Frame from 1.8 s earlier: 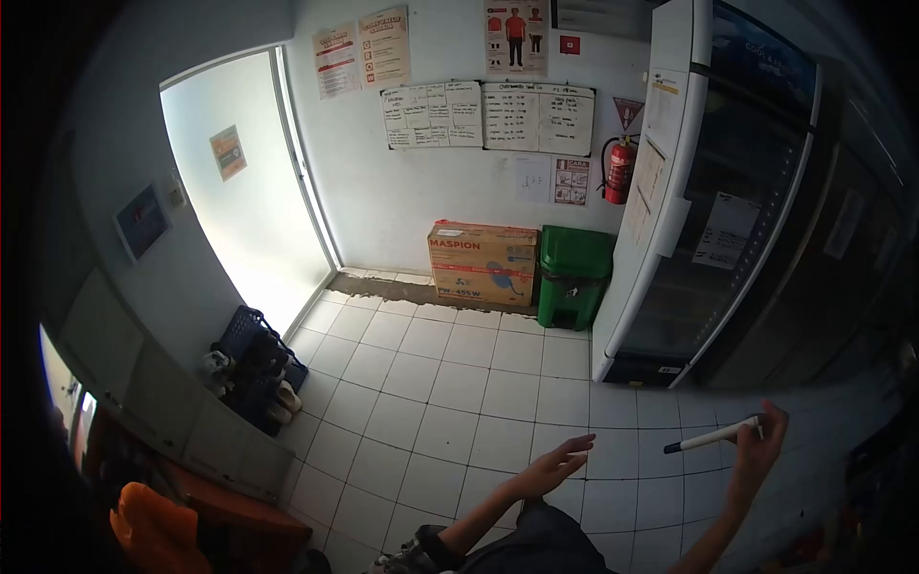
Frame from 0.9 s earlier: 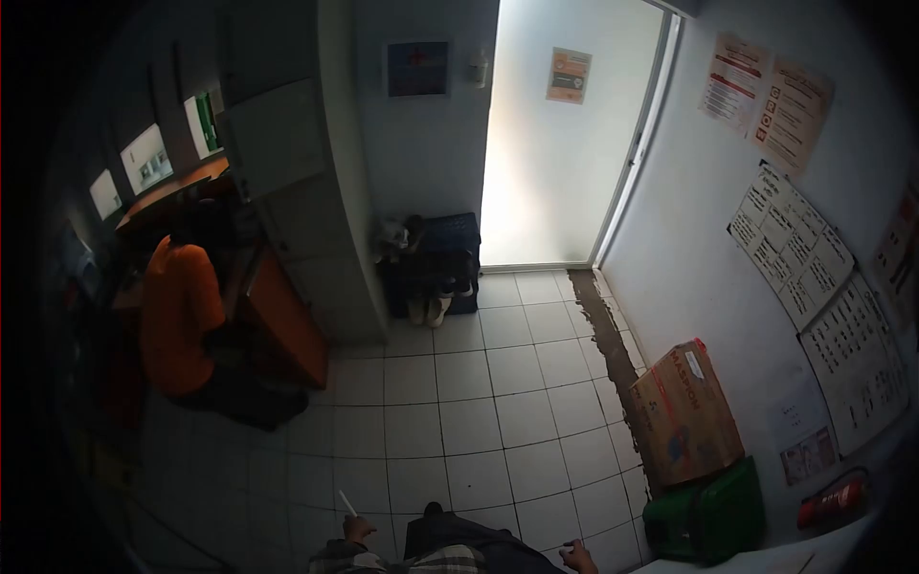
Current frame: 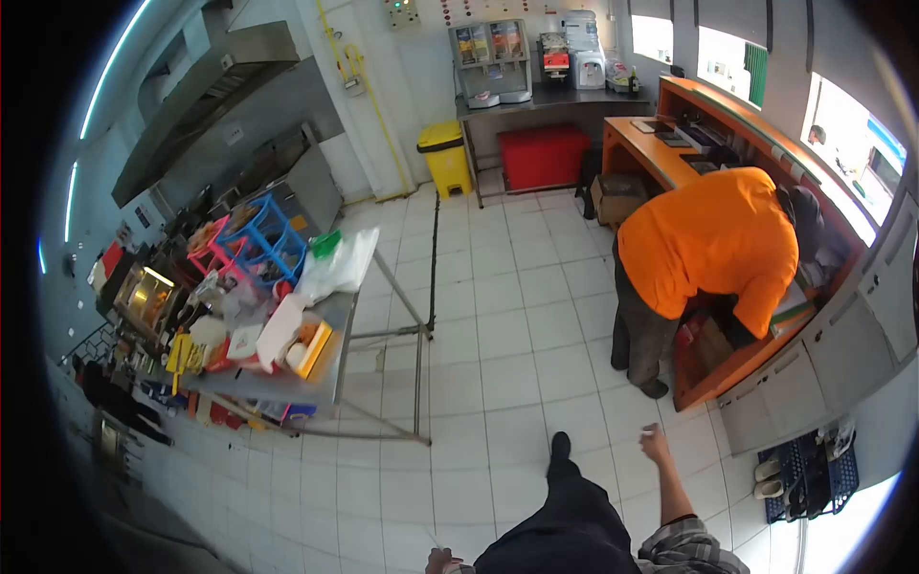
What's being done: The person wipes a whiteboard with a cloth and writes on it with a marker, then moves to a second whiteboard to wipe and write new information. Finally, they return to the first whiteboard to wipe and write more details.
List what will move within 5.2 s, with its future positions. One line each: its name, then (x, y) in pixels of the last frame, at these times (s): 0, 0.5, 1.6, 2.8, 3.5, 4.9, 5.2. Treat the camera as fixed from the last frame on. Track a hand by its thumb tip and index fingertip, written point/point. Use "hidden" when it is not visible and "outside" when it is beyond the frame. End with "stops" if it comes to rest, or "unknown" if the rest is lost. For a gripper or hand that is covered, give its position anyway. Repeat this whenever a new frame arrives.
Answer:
white marker: (435, 542) hidden (559, 143) (544, 118) (554, 109) (545, 108) (545, 102)
left hand: (462, 548)/(451, 556) (471, 378)/(462, 392) (555, 144)/(557, 149) (541, 116)/(541, 121) (551, 105)/(552, 110) (541, 108)/(543, 110) (543, 101)/(545, 104)
right hand: (653, 432)/(656, 425) (558, 338)/(558, 337) (587, 158)/(588, 159) (617, 68)/(616, 68) (627, 89)/(628, 87) (623, 53)/(626, 54) (602, 44)/(604, 45)

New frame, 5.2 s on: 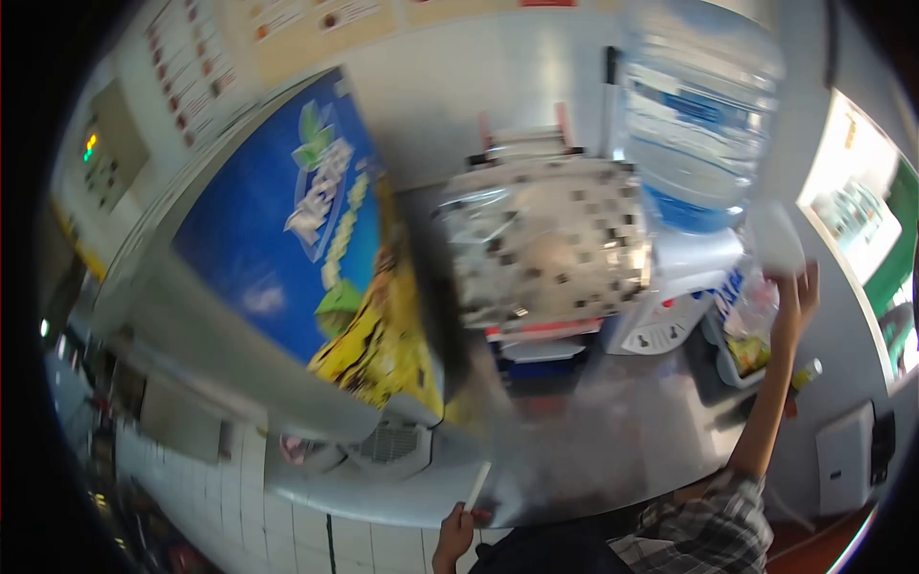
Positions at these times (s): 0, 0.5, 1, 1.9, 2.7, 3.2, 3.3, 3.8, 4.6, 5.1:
white marker: (477, 489) outside hidden hidden hidden hidden hidden hidden hidden hidden
white tissue: (775, 238) outside hidden hidden hidden hidden hidden hidden hidden hidden
left hand: (465, 507)/(474, 508) outside unknown
right hand: (786, 264)/(787, 264) (346, 573)/(344, 570) unknown

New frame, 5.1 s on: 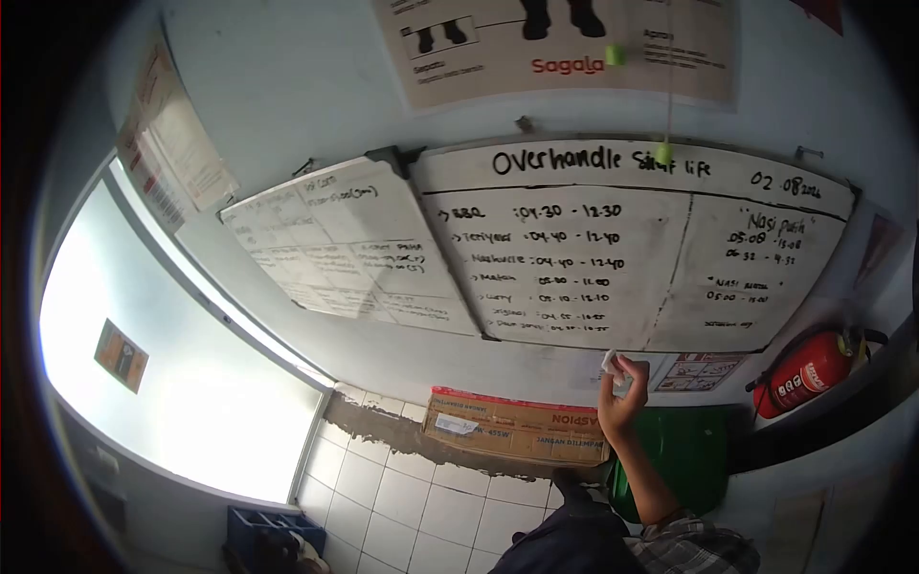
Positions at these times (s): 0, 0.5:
left hand: (474, 569)/(477, 572) outside
right hand: (610, 364)/(619, 354) outside

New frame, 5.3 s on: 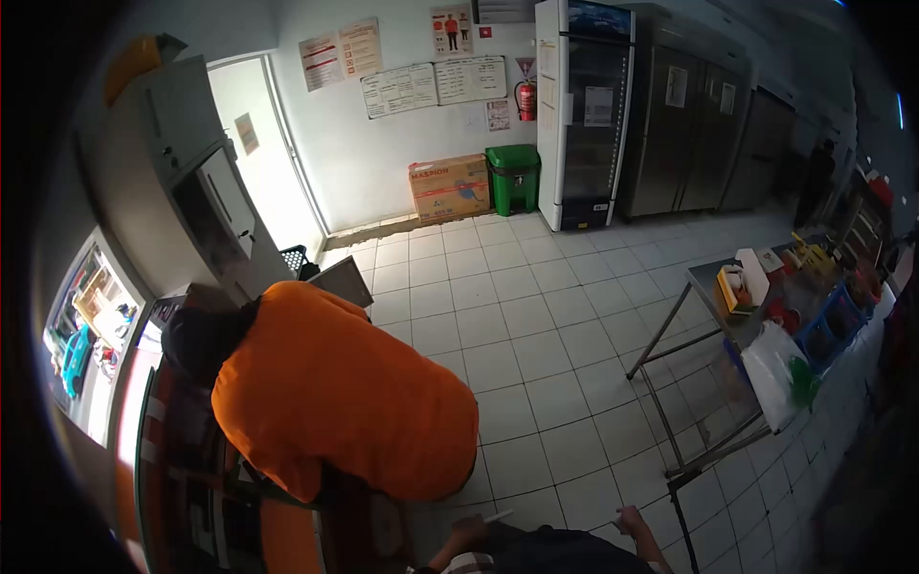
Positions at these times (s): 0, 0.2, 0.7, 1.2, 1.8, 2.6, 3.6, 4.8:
white marker: (495, 518) (551, 411) (564, 222) (533, 157) (505, 107) (503, 89) (497, 88) (492, 90)
white tissue: hidden (603, 406) (569, 230) (526, 167) (501, 124) (468, 113) (462, 111) (462, 107)
left hand: (490, 525)/(481, 525) (546, 423)/(548, 414) (566, 233)/(564, 236) (524, 164)/(529, 168) (499, 123)/(499, 124) (463, 108)/(468, 108) (456, 107)/(460, 107) (456, 105)/(461, 104)
right hand: (617, 512)/(616, 506) (609, 398)/(602, 390) (573, 228)/(579, 219) (531, 148)/(528, 153) (506, 104)/(500, 105) (511, 84)/(507, 80) (494, 88)/(496, 87) (487, 92)/(488, 87)

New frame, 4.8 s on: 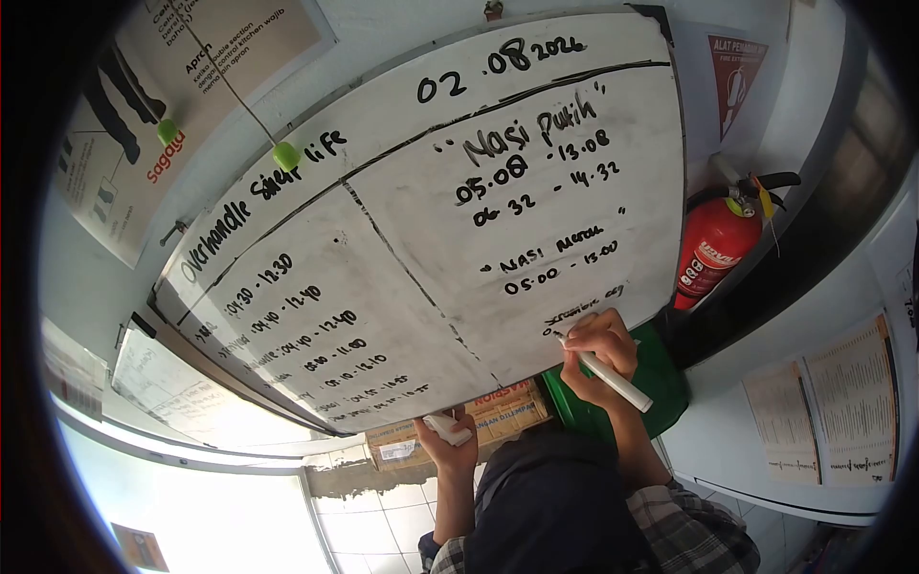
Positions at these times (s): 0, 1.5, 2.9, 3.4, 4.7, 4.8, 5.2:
white marker: (609, 376) (618, 370) (650, 353) (655, 344) (623, 386) (567, 405) (327, 497)
white tissue: (448, 428) (446, 429) (445, 430) (445, 428) (390, 426) (349, 433) (276, 446)
left hand: (412, 402)/(431, 393) (416, 400)/(432, 394) (415, 403)/(430, 392) (414, 401)/(429, 392) (361, 414)/(364, 397) (327, 426)/(329, 408) (256, 431)/(260, 416)
right hand: (564, 346)/(572, 336) (580, 339)/(584, 332) (612, 321)/(620, 314) (622, 314)/(636, 303) (598, 348)/(626, 319) (541, 368)/(574, 337) (304, 461)/(312, 454)

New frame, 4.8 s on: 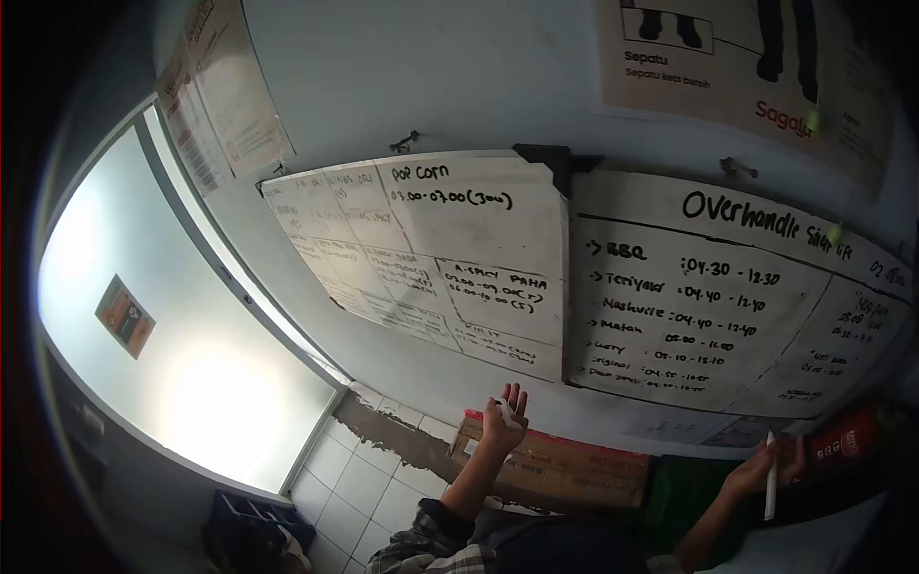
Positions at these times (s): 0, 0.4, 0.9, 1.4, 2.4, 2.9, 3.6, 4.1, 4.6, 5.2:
white marker: (771, 478) (571, 475) (444, 453) (450, 431) (505, 385) (454, 366) (453, 369) (467, 394) (482, 272) (399, 240)
white tissue: (508, 415) (414, 372) (419, 406) (447, 400) (531, 357) (473, 335) (458, 335) (501, 342) (502, 206) (409, 199)
black marker cap: hidden hidden (413, 383) (436, 391) (445, 354) stops
left hand: (490, 394)/(509, 380) (403, 344)/(422, 336) (409, 370)/(431, 378) (427, 379)/(457, 389) (439, 339)/(460, 345) stops
right hand: (779, 442)/(799, 432) (582, 427)/(605, 425) (440, 415)/(452, 416) (445, 405)/(458, 399) (535, 363)/(540, 362) (481, 345)/(477, 340) (460, 353)/(462, 340) (512, 360)/(503, 353) (519, 221)/(507, 204) (420, 207)/(406, 191)

